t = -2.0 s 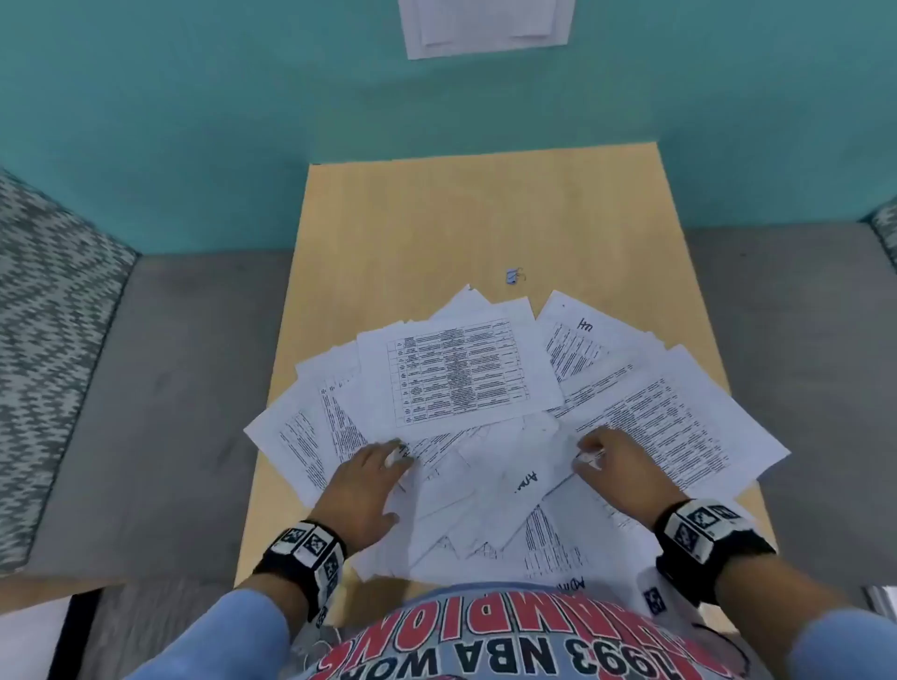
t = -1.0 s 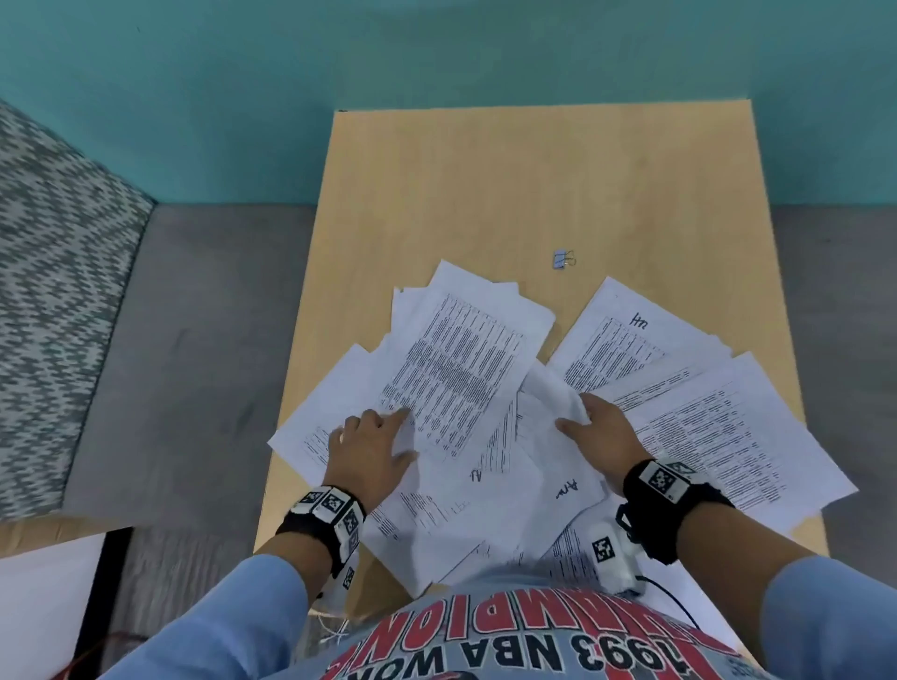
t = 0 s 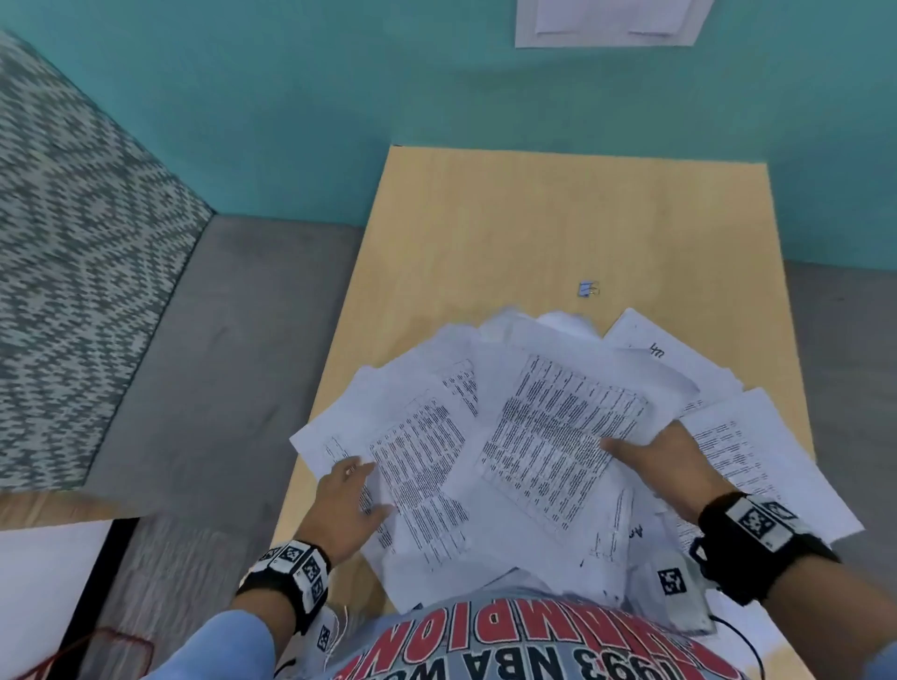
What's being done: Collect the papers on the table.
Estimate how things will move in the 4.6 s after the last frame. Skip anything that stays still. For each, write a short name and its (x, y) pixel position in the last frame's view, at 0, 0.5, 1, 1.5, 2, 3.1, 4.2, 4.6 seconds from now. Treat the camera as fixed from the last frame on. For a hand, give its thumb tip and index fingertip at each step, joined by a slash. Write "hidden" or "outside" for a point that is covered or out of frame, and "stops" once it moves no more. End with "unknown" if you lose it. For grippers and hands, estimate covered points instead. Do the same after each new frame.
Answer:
stack of printed papers: (561, 435) (653, 399) (707, 362) (609, 436) (605, 464) (647, 413) (616, 404) (614, 418)
left hand: (391, 501)/(373, 461) (435, 477)/(417, 452) (525, 405)/(511, 370) (520, 460)/(503, 422) (525, 467)/(528, 453) (548, 415)/(536, 386) (537, 393)/(529, 368) (546, 381)/(545, 352)
right hand: (603, 438)/(647, 452) (721, 465)/(766, 457) (802, 484)/outside (690, 489)/(790, 534) (681, 485)/(682, 479) (735, 431)/(745, 408) (704, 402)/(702, 382) (687, 410)/(688, 397)

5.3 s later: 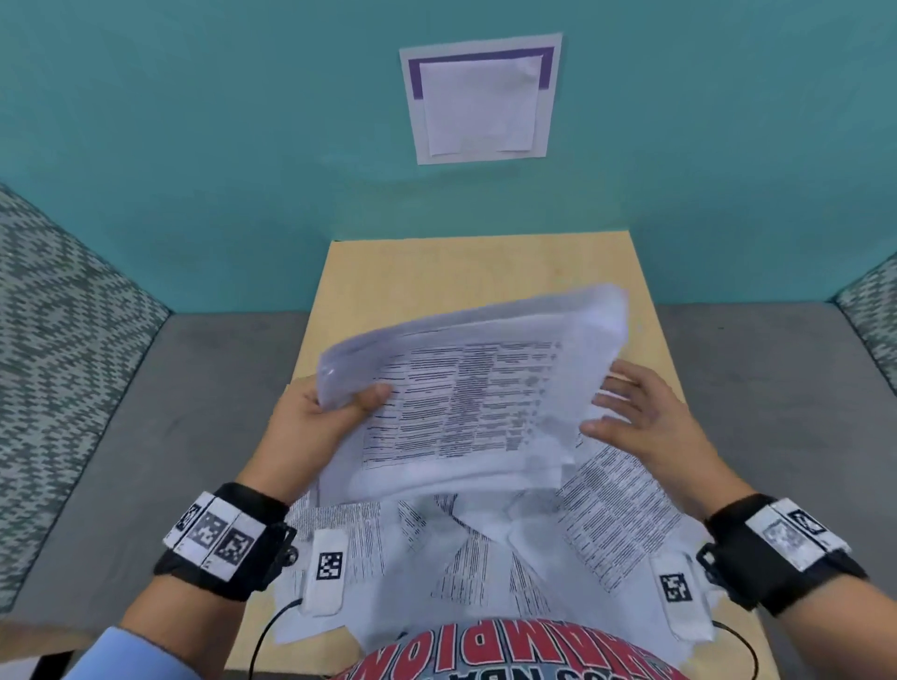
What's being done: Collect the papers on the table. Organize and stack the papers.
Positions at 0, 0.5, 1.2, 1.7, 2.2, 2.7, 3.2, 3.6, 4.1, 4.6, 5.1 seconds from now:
stack of printed papers: (469, 397) (478, 386) (487, 446) (483, 458) (478, 453) (500, 420) (469, 428) (461, 445) (363, 463) (352, 465) (342, 478)
bunch of printed sheets with handwritten HR label: (614, 508) (614, 508) (614, 508) (614, 508) (614, 508) (614, 508) (614, 508) (614, 508) (595, 476) (571, 462) (561, 445)
left hand: (384, 390)/(391, 384) (362, 405)/(364, 370) (405, 456)/(405, 436) (398, 465)/(401, 459) (460, 443)/(476, 413) (425, 465)/(423, 417) (431, 434)/(433, 419) (426, 457)/(423, 460) (333, 455)/(324, 460) (324, 467)/(316, 461) (311, 481)/(306, 476)
right hand: (588, 429)/(605, 370) (584, 406)/(595, 409) (582, 451)/(580, 437) (586, 450)/(590, 444) (510, 445)/(500, 447) (542, 438)/(536, 421) (508, 433)/(503, 422) (498, 450)/(500, 445) (636, 476)/(683, 542) (592, 481)/(662, 483) (601, 460)/(616, 462)

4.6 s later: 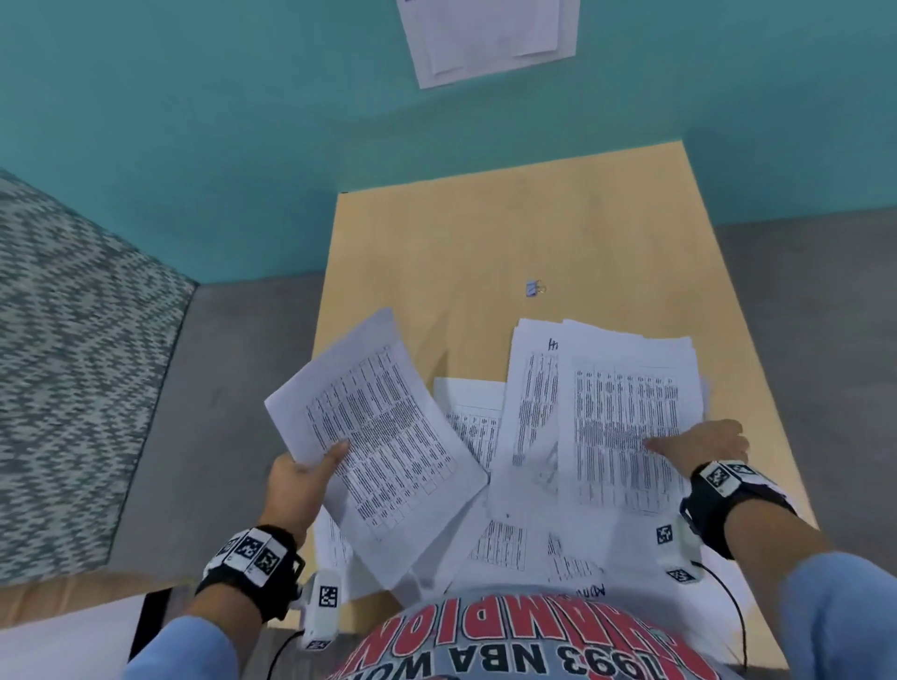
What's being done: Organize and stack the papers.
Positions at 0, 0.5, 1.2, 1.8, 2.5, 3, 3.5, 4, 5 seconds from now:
stack of printed papers: (376, 442) (368, 455) (352, 498) (341, 506) (517, 439) (559, 420) (542, 430) (539, 417) (540, 409)
bunch of printed sheets with handwritten HR label: (617, 435) (609, 422) (573, 446) (562, 441) (591, 429) hidden hidden hidden hidden
left hand: (347, 446)/(338, 440) (335, 460)/(331, 455) (322, 502)/(314, 496) (309, 515)/(305, 509) (451, 443)/(445, 418) (494, 445)/(470, 400) (475, 432)/(466, 398) (459, 419)/(449, 384) (425, 434)/(426, 413)
right hand: (640, 442)/(723, 441) (651, 420)/(669, 422) (600, 433)/(626, 417) (600, 422)/(614, 412) (640, 404)/(627, 370) (619, 438)/(610, 405) (592, 427)/(601, 419) (600, 404)/(601, 391) (671, 418)/(657, 394)

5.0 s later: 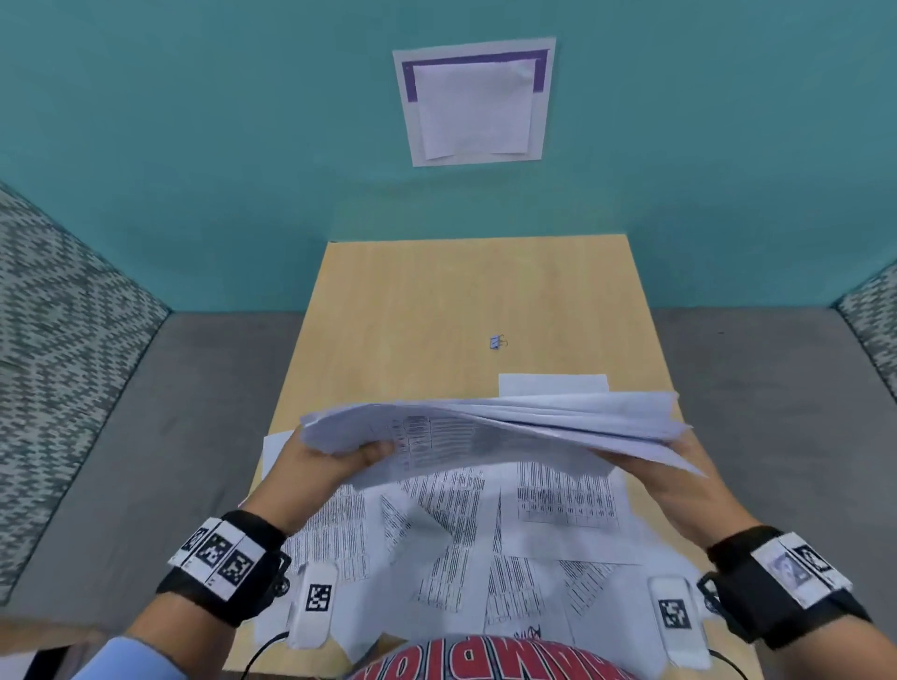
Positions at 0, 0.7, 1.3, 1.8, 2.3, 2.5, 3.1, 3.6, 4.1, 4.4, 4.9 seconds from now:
stack of printed papers: (491, 432) (479, 460) (490, 460) (485, 451) (488, 461) (480, 466) (622, 512) (622, 540) (620, 544) (627, 555) (631, 564)
bunch of printed sheets: (336, 526) (336, 526) (336, 526) (336, 526) (336, 526) (336, 526) (325, 516) (374, 527) (406, 545) (439, 526) (458, 515)
left hand: (390, 448)/(394, 427) (398, 485)/(396, 469) (406, 457)/(420, 450) (412, 435)/(405, 411) (454, 468)/(452, 456) (445, 464)/(443, 447) (327, 531)/(246, 551) (347, 570)/(302, 508) (371, 536)/(336, 512) (401, 520)/(388, 513) (415, 521)/(387, 493)
right hand: (597, 447)/(586, 427) (575, 469)/(582, 461) (565, 465)/(577, 422) (541, 436)/(546, 447) (518, 467)/(537, 470) (516, 468)/(531, 483) (661, 504)/(670, 520) (667, 536)/(669, 536) (662, 534)/(664, 527) (674, 545)/(673, 536) (668, 550)/(669, 543)

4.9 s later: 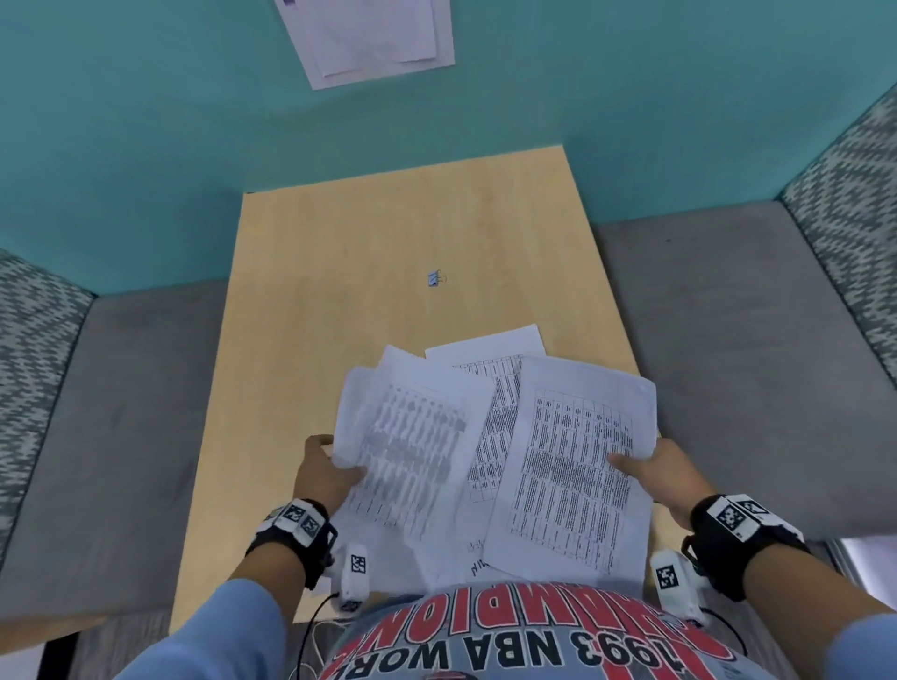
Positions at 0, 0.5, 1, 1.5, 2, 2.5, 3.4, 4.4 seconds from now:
stack of printed papers: (575, 474) (577, 471) (594, 479) (587, 474) (585, 467) (577, 378) (440, 335) (444, 389)
bunch of printed sheets: (406, 456) (407, 417) (485, 439) (403, 453) (414, 447) (344, 355) hidden hidden
left hand: (365, 467)/(335, 446) (365, 439)/(372, 419) (470, 447)/(445, 429) (387, 470)/(370, 477) (389, 460)/(363, 452) (311, 380)/(302, 372) (377, 390)/(366, 356) (355, 395)/(345, 375)
right hand: (608, 455)/(609, 449) (607, 454)/(608, 452) (612, 463)/(609, 454) (626, 464)/(620, 456) (619, 451)/(615, 447) (612, 365)/(606, 343) (483, 370)/(486, 340) (504, 400)/(506, 383)

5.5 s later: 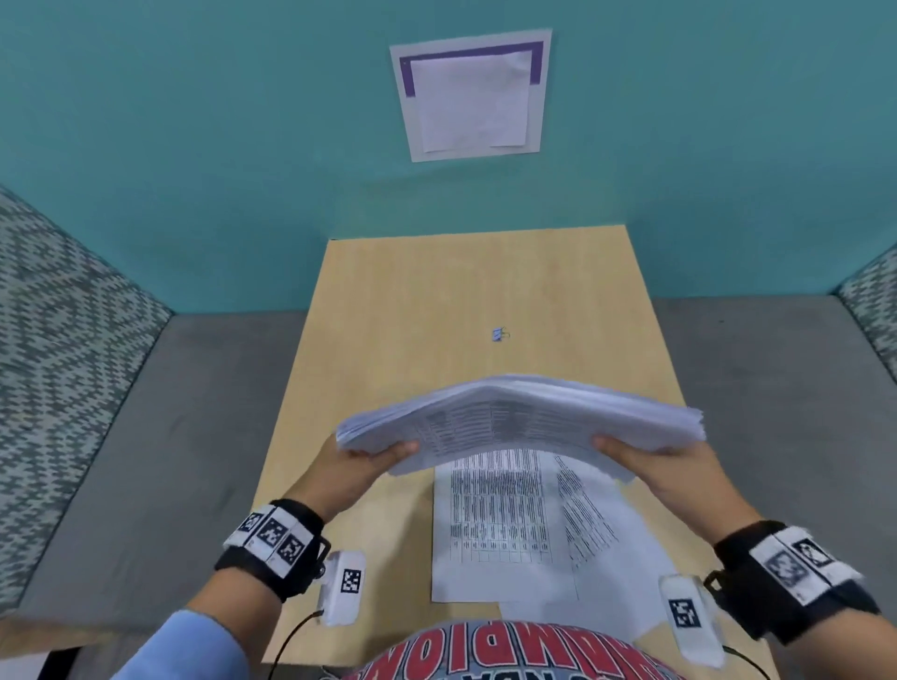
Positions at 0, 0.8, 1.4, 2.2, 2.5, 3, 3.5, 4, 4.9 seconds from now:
stack of printed papers: (516, 421) (504, 455) (505, 457) (499, 457) (482, 450) (479, 437) (315, 424) (330, 444) (340, 484)
small pile of printed sheets: (533, 522) (533, 522) (533, 522) (533, 522) (533, 522) (533, 522) (505, 491) (537, 497) (533, 519)
left hand: (413, 443)/(411, 414) (421, 466)/(418, 468) (410, 452)/(430, 451) (457, 472)/(458, 431) (441, 441)/(442, 422) (444, 439)/(439, 424) (295, 421)/(289, 410) (307, 434)/(300, 432) (315, 465)/(302, 476)
right hand: (598, 443)/(602, 414) (589, 462)/(583, 455) (577, 455)/(589, 394) (540, 459)/(532, 427) (531, 440)/(525, 429) (509, 432)/(508, 426) (497, 500)/(562, 480) (593, 502)/(609, 484) (561, 530)/(599, 495)

